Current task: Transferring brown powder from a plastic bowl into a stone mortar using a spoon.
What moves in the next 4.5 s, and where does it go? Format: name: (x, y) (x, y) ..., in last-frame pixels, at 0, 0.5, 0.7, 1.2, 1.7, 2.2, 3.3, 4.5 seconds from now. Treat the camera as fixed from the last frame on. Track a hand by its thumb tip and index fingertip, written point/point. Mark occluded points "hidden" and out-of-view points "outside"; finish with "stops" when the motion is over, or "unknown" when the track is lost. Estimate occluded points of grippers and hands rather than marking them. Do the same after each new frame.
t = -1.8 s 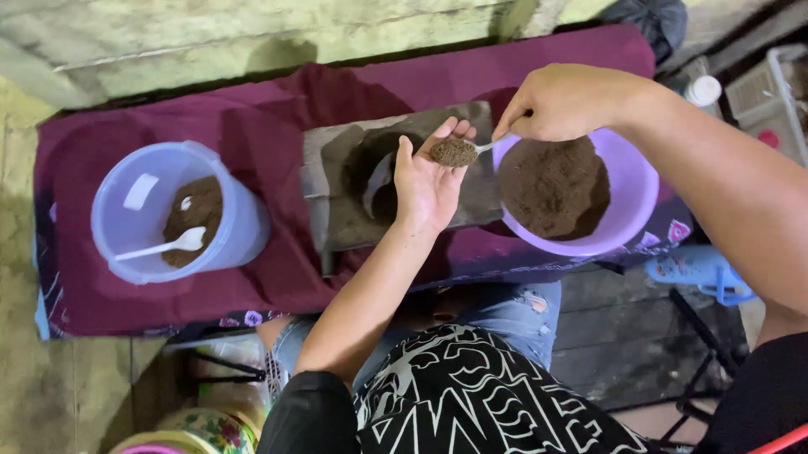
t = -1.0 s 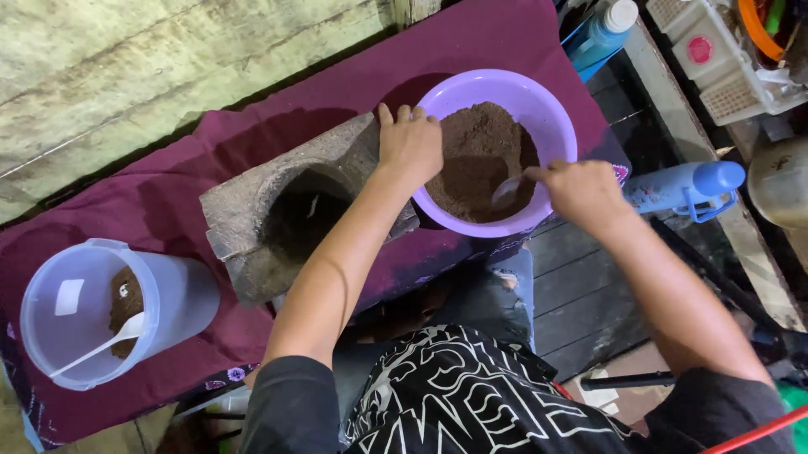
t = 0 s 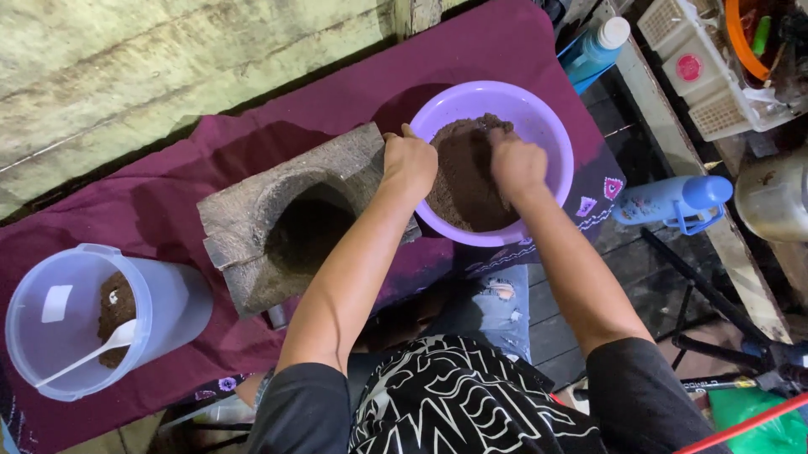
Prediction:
metal spoon: (500, 136) (545, 123) (521, 155) (489, 197) (512, 176) (538, 145) (488, 191) (523, 209)
right hand: (504, 150)/(497, 140) (567, 151)/(558, 124) (532, 158)/(529, 160) (509, 197)/(508, 197) (525, 169)/(522, 175) (553, 145)/(553, 153) (501, 201)/(499, 184) (537, 213)/(544, 210)

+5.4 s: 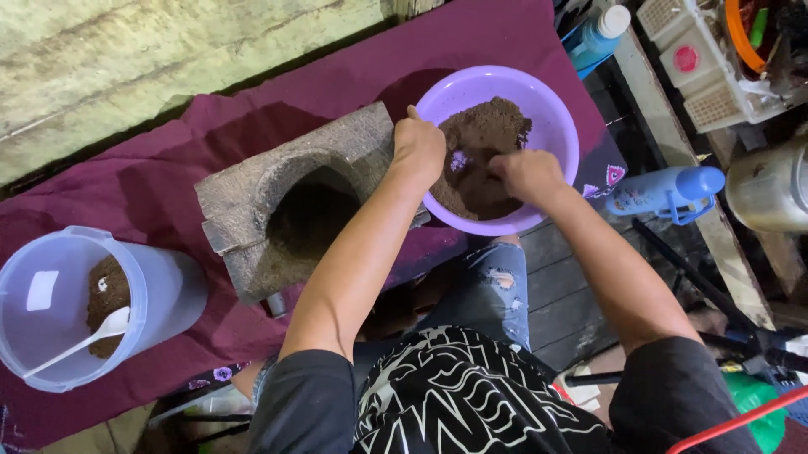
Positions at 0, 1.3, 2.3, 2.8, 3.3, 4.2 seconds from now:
metal spoon: (492, 170) (519, 124) (298, 184) (288, 173) (280, 173) (291, 197)
left hand: (422, 147)/(421, 146) (388, 187)/(388, 160) (288, 221)/(284, 229) (282, 211)/(279, 223) (266, 217)/(261, 230) (252, 211)/(245, 213)
right hand: (496, 173)/(505, 175) (532, 138)/(511, 137) (313, 181)/(323, 178) (308, 167)/(323, 167) (322, 182)/(294, 166) (303, 202)/(301, 197)

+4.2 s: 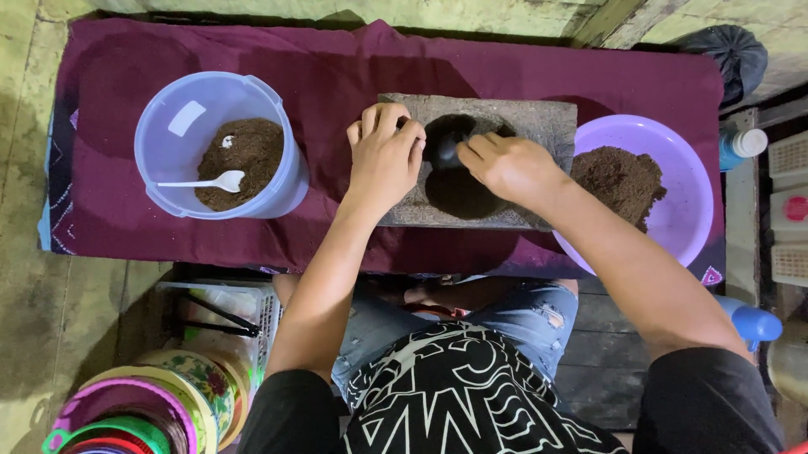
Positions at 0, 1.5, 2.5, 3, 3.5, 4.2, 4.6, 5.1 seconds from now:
metal spoon: (460, 149) (476, 161) (462, 143) (465, 155) (479, 183) (489, 198) (504, 162) (589, 162)
left hand: (420, 145)/(415, 143) (416, 148)/(414, 144) (415, 147)/(414, 143) (416, 146)/(415, 144) (415, 146)/(416, 144) (416, 146)/(417, 146) (409, 129)/(421, 105) (496, 129)/(549, 129)
right hand: (469, 159)/(466, 153) (493, 184)/(479, 193) (494, 151)/(472, 137) (497, 169)/(491, 167) (497, 186)/(505, 191) (504, 173)/(494, 183) (528, 134)/(515, 150) (631, 133)/(614, 151)

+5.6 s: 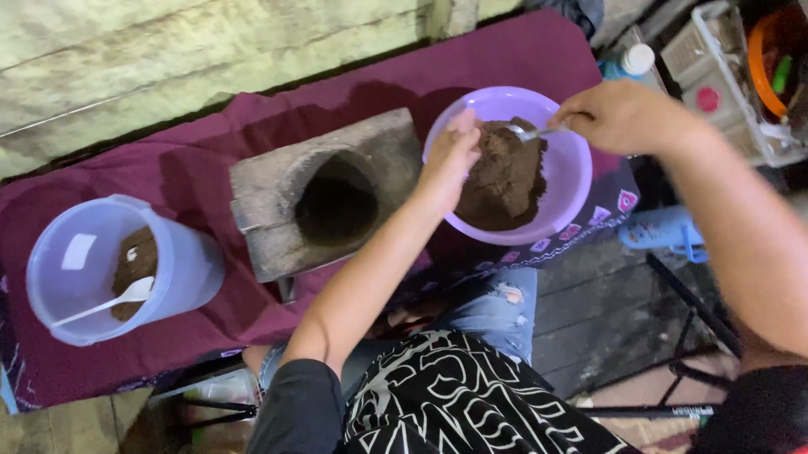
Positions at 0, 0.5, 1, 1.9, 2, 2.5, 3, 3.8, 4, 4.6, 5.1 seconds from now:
metal spoon: (540, 132) (548, 137) (562, 158) (545, 166) (515, 187) (536, 121) (553, 175) (560, 138) (524, 127) (327, 220) (338, 205)
left hand: (475, 131)/(472, 109) (451, 150)/(443, 148) (452, 147)/(446, 146) (451, 144)/(445, 145) (452, 145)/(446, 147) (451, 144)/(445, 145) (452, 145)/(446, 146) (446, 167)/(448, 156) (381, 186)/(391, 164) (266, 214)/(235, 167) (259, 217)/(233, 169)
right hand: (565, 117)/(551, 126) (560, 158)/(561, 152) (585, 180)/(580, 178) (569, 187)/(564, 184) (551, 203)/(542, 204) (552, 146)/(549, 137) (585, 185)/(572, 183) (586, 164)/(579, 151) (555, 148)/(537, 137) (342, 215)/(337, 215) (359, 199)/(346, 205)

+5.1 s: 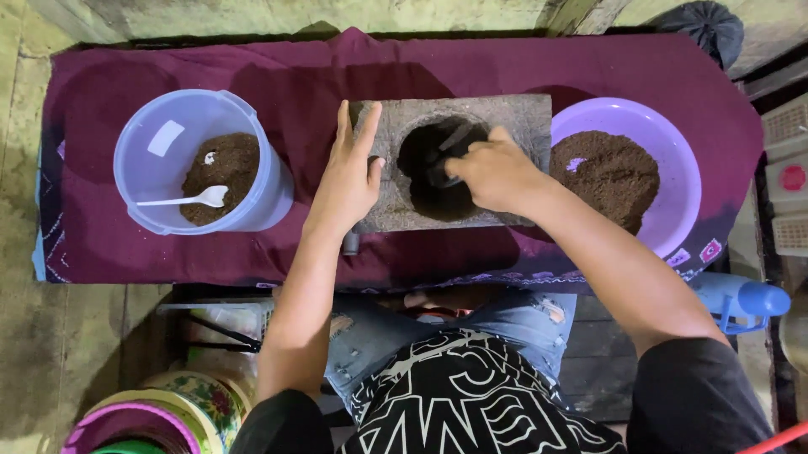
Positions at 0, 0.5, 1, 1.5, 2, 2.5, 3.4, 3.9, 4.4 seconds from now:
metal spoon: (444, 174) (449, 180) (437, 185) (432, 157) (428, 161) (426, 159) (422, 153) (432, 166) (423, 199)
right hand: (469, 174)/(452, 176) (474, 168)/(463, 180) (463, 168)/(455, 175) (463, 162)/(450, 157) (463, 165)/(447, 166) (459, 162)/(442, 168) (458, 131)/(432, 134) (463, 152)/(441, 148) (460, 207)/(446, 205)

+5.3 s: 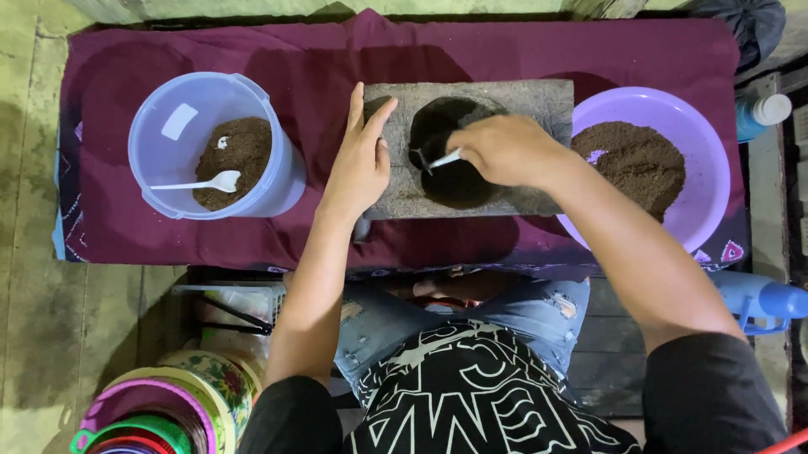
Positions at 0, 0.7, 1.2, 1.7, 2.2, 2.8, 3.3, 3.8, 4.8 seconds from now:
metal spoon: (441, 161) (458, 126) (491, 127) (488, 154) (481, 165) (458, 187) (443, 187) (442, 174) (430, 157)
right hand: (463, 151)/(448, 149) (499, 120)/(462, 115) (517, 117)/(491, 116) (542, 157)/(500, 157) (552, 151)/(501, 172) (483, 171)/(452, 182) (471, 173)/(439, 188) (472, 170)/(437, 171) (460, 142)/(431, 150)

